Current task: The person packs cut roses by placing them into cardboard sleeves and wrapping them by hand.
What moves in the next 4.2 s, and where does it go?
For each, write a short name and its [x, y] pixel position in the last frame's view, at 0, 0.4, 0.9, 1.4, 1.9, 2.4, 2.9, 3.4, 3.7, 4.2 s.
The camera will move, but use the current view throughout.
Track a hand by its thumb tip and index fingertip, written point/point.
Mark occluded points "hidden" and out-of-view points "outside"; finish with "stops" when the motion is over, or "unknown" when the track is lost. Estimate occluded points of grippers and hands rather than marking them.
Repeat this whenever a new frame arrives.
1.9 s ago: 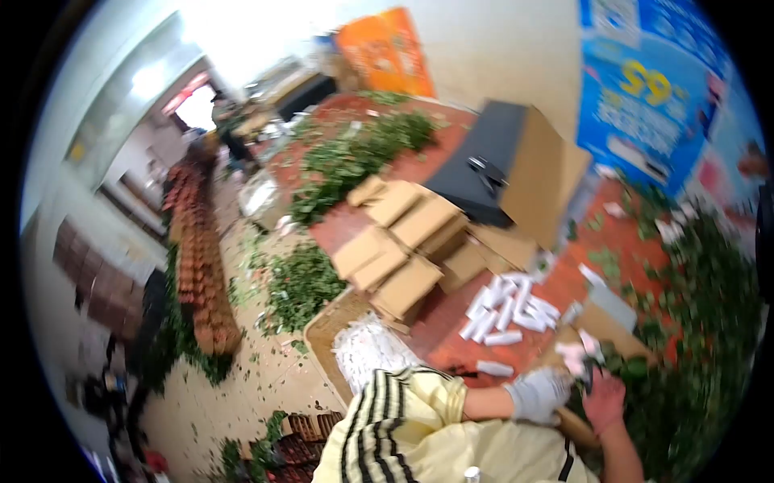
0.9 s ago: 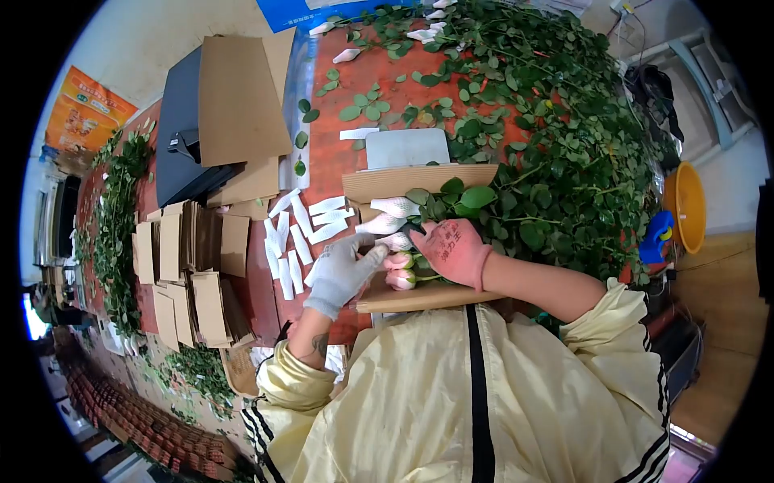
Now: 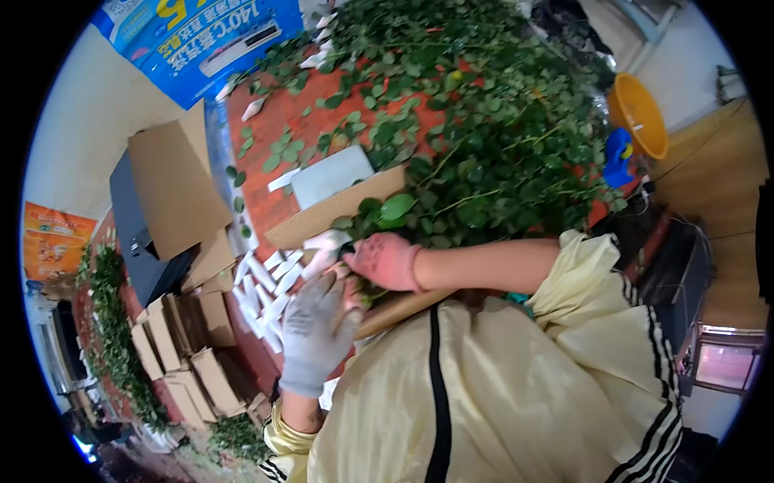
pink rose with leafy stem: [331, 240] [331, 240] [331, 240] [334, 240] [341, 251] [339, 256] [366, 249] [365, 254] stops
white mesh bud sleeve: [319, 262] [319, 262] [319, 262] [319, 262] [319, 262] [319, 262] [319, 262] [319, 262] [333, 249] [277, 266]
white mesh bud sleeve: [327, 240] [327, 240] [327, 240] [329, 241] [338, 252] [332, 261] [363, 252] [360, 256] [357, 253] [357, 260]
left hand: [358, 312]/[339, 281] [374, 305]/[348, 276] [371, 304]/[349, 277] [373, 303]/[348, 281] [370, 302]/[347, 279] [370, 304]/[348, 281] [369, 305]/[349, 286] [320, 280]/[309, 263] [317, 263]/[317, 257] [265, 277]/[263, 267]
right hand: [365, 266]/[359, 257] [437, 173]/[424, 151] [497, 187]/[493, 181] [365, 279]/[348, 264] [371, 249]/[358, 233] [362, 252]/[343, 235] [392, 242]/[379, 228] [381, 258]/[362, 236] [382, 247]/[362, 228] [387, 249]/[365, 236]

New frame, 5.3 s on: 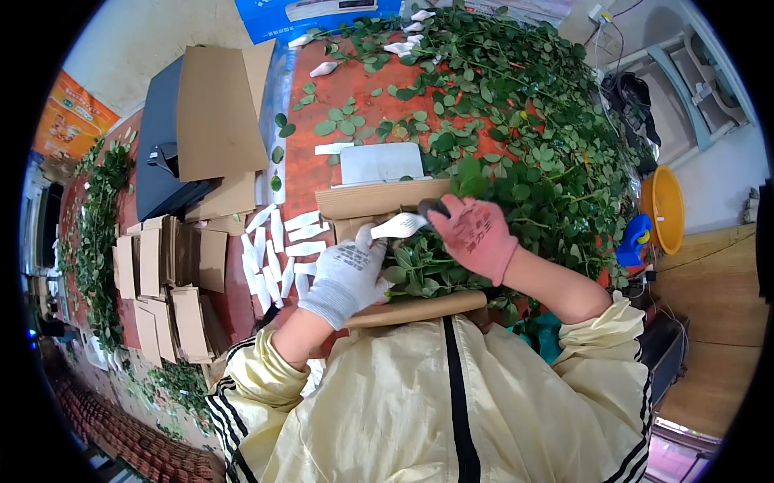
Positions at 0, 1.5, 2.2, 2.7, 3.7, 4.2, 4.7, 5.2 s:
pink rose with leafy stem: [404, 225] [363, 221] stops
white mesh bud sleeve: [398, 226] [380, 218] [382, 219] [363, 222] hidden hidden hidden hidden
left hand: [382, 279]/[374, 243] [289, 301]/[285, 286] [317, 248]/[318, 241] [346, 222]/[345, 230] [385, 277]/[376, 243] [295, 282]/[293, 265] [306, 276]/[307, 265] [319, 270]/[320, 262]
right hand: [450, 229]/[433, 213] [410, 256]/[400, 233] [415, 241]/[406, 214] [400, 231]/[396, 213] [406, 224]/[405, 218] [406, 292]/[405, 280] [403, 298]/[388, 280] [404, 278]/[397, 259]

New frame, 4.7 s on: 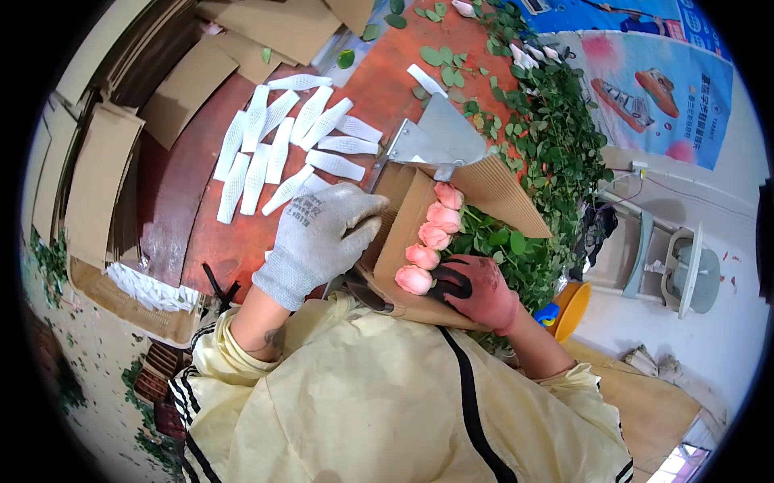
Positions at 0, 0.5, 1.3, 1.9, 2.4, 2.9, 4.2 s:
pink rose with leafy stem: [414, 280] [414, 280] [423, 277] [457, 280] [447, 285] [414, 281] [418, 281]
corrugated cardboard wrapping sheet: [435, 248] [435, 248] [435, 248] [435, 248] [435, 248] [435, 248] [438, 278]
left hand: [373, 222]/[378, 207] [395, 226]/[394, 214] [424, 263]/[417, 253] [445, 294]/[455, 270] [437, 282]/[449, 267] [348, 223]/[358, 204] [368, 358]/[355, 349]
right hand: [446, 300]/[440, 274] [454, 280]/[460, 257] [445, 275]/[449, 256] [473, 270]/[481, 252] [453, 264]/[458, 243] [457, 292]/[460, 268] [472, 360]/[495, 336]

